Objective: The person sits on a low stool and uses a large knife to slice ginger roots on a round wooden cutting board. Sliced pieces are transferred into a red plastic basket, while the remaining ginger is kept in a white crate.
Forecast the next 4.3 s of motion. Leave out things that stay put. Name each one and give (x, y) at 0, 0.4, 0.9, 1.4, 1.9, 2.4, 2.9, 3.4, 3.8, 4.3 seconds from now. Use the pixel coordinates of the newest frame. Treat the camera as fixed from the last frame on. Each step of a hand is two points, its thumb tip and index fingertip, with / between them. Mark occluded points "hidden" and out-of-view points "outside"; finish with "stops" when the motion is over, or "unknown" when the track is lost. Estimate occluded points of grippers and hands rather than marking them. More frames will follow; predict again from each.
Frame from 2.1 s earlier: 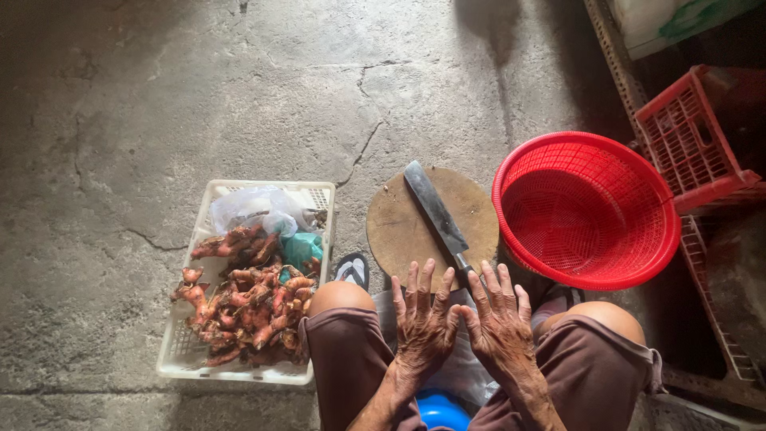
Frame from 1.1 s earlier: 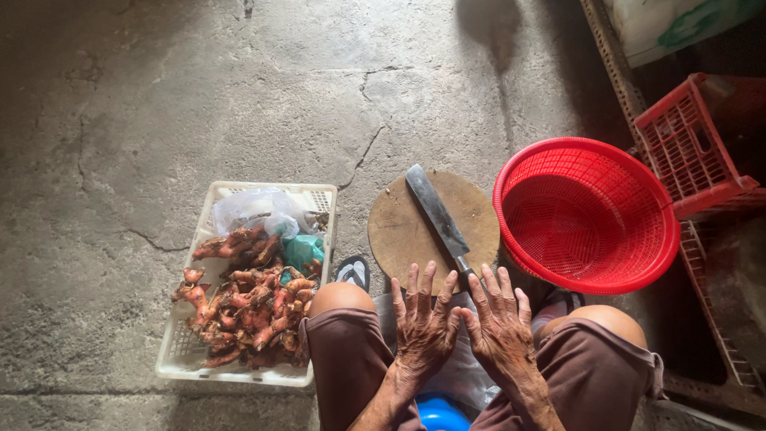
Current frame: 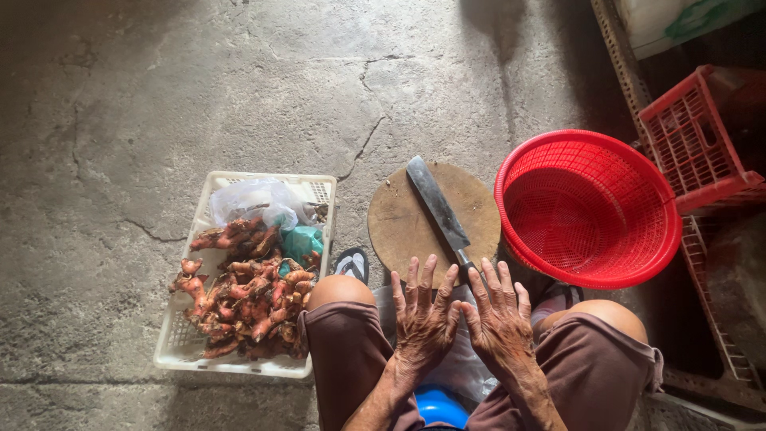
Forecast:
large knife: (442, 217) (442, 217) (442, 217) (442, 217) (442, 217) (442, 217) (442, 214) (436, 249) (439, 243) (433, 240)
left hand: (459, 303)/(453, 269) (458, 302)/(455, 268) (457, 301)/(453, 266) (455, 302)/(449, 265) (455, 299)/(433, 260) (455, 300)/(432, 260) (447, 311)/(442, 307) (445, 298)/(445, 285) (307, 247)/(301, 240) (244, 260)/(232, 256)
right hand: (465, 306)/(475, 271) (464, 305)/(474, 269) (463, 302)/(471, 267) (463, 303)/(472, 268) (460, 303)/(471, 267) (455, 293)/(464, 259) (464, 285)/(466, 253) (461, 305)/(461, 276) (461, 297)/(465, 271) (452, 297)/(460, 269)

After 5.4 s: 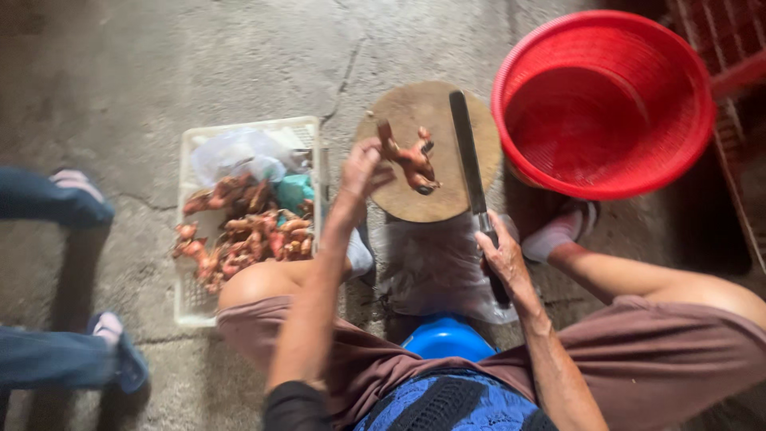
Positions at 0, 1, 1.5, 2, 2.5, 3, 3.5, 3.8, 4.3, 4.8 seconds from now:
large knife: (473, 182) (440, 167) (447, 131) (441, 137) (443, 137) (449, 130) (443, 136) (435, 156) (432, 159) (430, 166)
branched ginger root: (410, 157) (419, 182) stops
left hand: (374, 151)/(379, 143) (397, 181)/(397, 177) (400, 178)/(397, 171) (399, 177)/(398, 170) (400, 177)/(398, 174) (401, 180)/(398, 175) stops
right hand: (478, 238)/(488, 214) (464, 219)/(470, 193) (470, 206)/(476, 177) (468, 213)/(472, 182) (473, 211)/(479, 181) (476, 211)/(484, 181) (468, 213)/(475, 183) (464, 213)/(467, 183) (465, 217)/(466, 186) (461, 220)/(461, 192)

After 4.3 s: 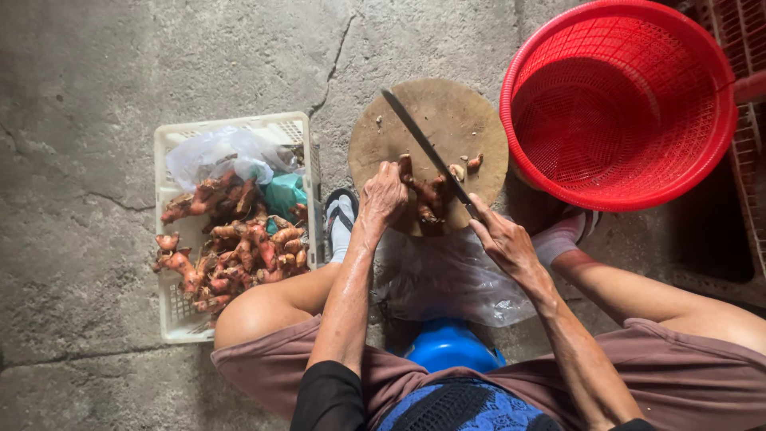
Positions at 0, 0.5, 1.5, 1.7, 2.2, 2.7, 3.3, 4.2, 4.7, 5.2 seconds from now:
large knife: (438, 162) (434, 167) (471, 166) (453, 157) (450, 153) (451, 153) (458, 172) (443, 186) (443, 186) (437, 179)
branched ginger root: (425, 192) (425, 192) (433, 181) (433, 181) (433, 181) (433, 181) (433, 181) (433, 181) (433, 181) (434, 206)
round wooden cutting board: (429, 157) (429, 157) (429, 157) (429, 157) (435, 153) (435, 153) (436, 165) (442, 172) (432, 172) (432, 172)
left hand: (401, 180)/(398, 174) (399, 183)/(397, 174) (356, 155)/(339, 139) (332, 174)/(349, 172) (395, 189)/(416, 185) (396, 193)/(413, 188) (363, 172)/(379, 165) (365, 189)/(387, 182) (381, 174)/(374, 159) (410, 183)/(403, 181)
right hand: (472, 224)/(474, 190) (467, 225)/(467, 194) (502, 228)/(509, 198) (482, 219)/(484, 187) (474, 218)/(476, 188) (474, 218)/(478, 187) (502, 215)/(515, 200) (510, 185)/(477, 188) (543, 188)/(537, 156) (472, 253)/(476, 218)

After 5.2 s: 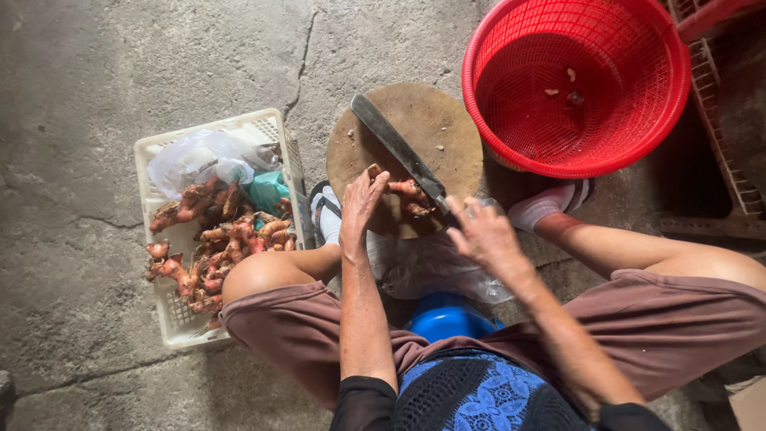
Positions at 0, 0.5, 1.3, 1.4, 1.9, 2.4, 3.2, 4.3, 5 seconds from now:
large knife: (413, 164) (426, 158) (431, 154) (433, 138) (438, 148) (422, 160) (416, 163) (421, 159) (410, 168)
branched ginger root: (405, 190) (403, 187) (405, 187) (406, 185) (402, 194) (405, 192) (402, 190) (403, 188) (378, 187)
left hand: (385, 172)/(379, 171) (390, 201)/(384, 197) (408, 207)/(394, 185) (412, 206)/(398, 186) (399, 204)/(399, 199) (406, 189)/(410, 194) (406, 195)/(401, 190) (401, 199)/(399, 201) (352, 188)/(361, 193)
right hand: (454, 233)/(454, 198) (475, 225)/(475, 201) (461, 219)/(467, 188) (467, 218)/(476, 185) (466, 216)/(473, 184) (455, 221)/(457, 188) (454, 222)/(452, 190) (450, 219)/(454, 189) (446, 225)/(448, 192)

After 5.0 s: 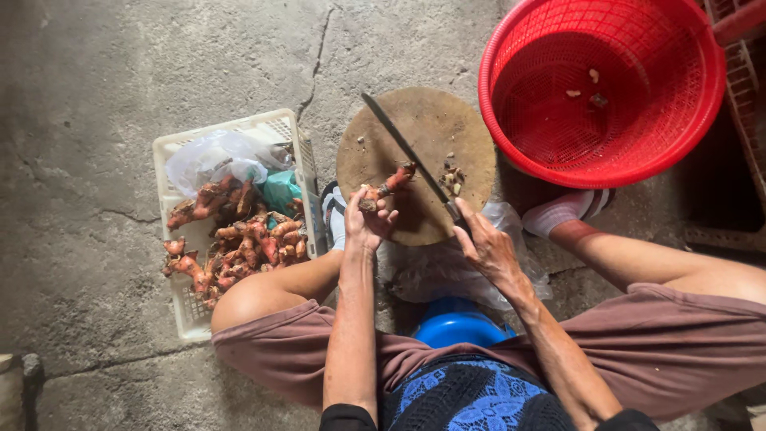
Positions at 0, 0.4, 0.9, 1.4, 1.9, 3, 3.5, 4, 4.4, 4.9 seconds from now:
large knife: (421, 168) (454, 132) (519, 156) (568, 157) (539, 145) (450, 190) (439, 160) (431, 171) (438, 140) (437, 152)
branched ginger root: (388, 187) (380, 167) (374, 119) (374, 119) (374, 119) (374, 123) (399, 167) (403, 179) (411, 191) (416, 184)
clear plastic bag: (452, 271) (452, 271) (452, 271) (501, 245) (516, 223) (480, 246) stops
left hand: (362, 186)/(371, 192) (353, 163)/(368, 158) (404, 179)/(411, 174) (491, 239)/(488, 240) (507, 249)/(507, 248) (346, 132)/(331, 120) (376, 188)/(370, 174) (392, 197)/(378, 189) (391, 207)/(394, 186) (389, 199)/(391, 193)
right hand: (457, 229)/(460, 196) (483, 220)/(494, 187) (551, 243)/(564, 209) (594, 266)/(612, 227) (566, 251)/(580, 216) (480, 260)/(488, 230) (471, 231)/(478, 200) (469, 245)/(474, 214) (471, 224)/(480, 190) (466, 219)/(473, 186)

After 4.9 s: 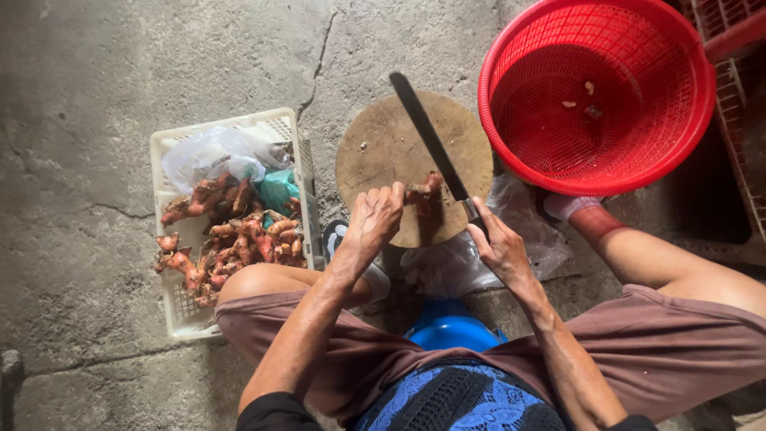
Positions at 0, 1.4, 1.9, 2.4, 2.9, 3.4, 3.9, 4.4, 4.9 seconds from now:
large knife: (442, 159) (433, 168) (431, 170) (424, 173) (422, 175) (423, 177) (416, 181) (433, 170) (421, 180)
right hand: (468, 226)/(476, 194) (467, 231)/(471, 199) (466, 234)/(469, 202) (463, 237)/(465, 206) (459, 238)/(461, 207) (460, 241)/(463, 207) (455, 245)/(456, 212) (469, 230)/(472, 197) (461, 243)/(461, 211)

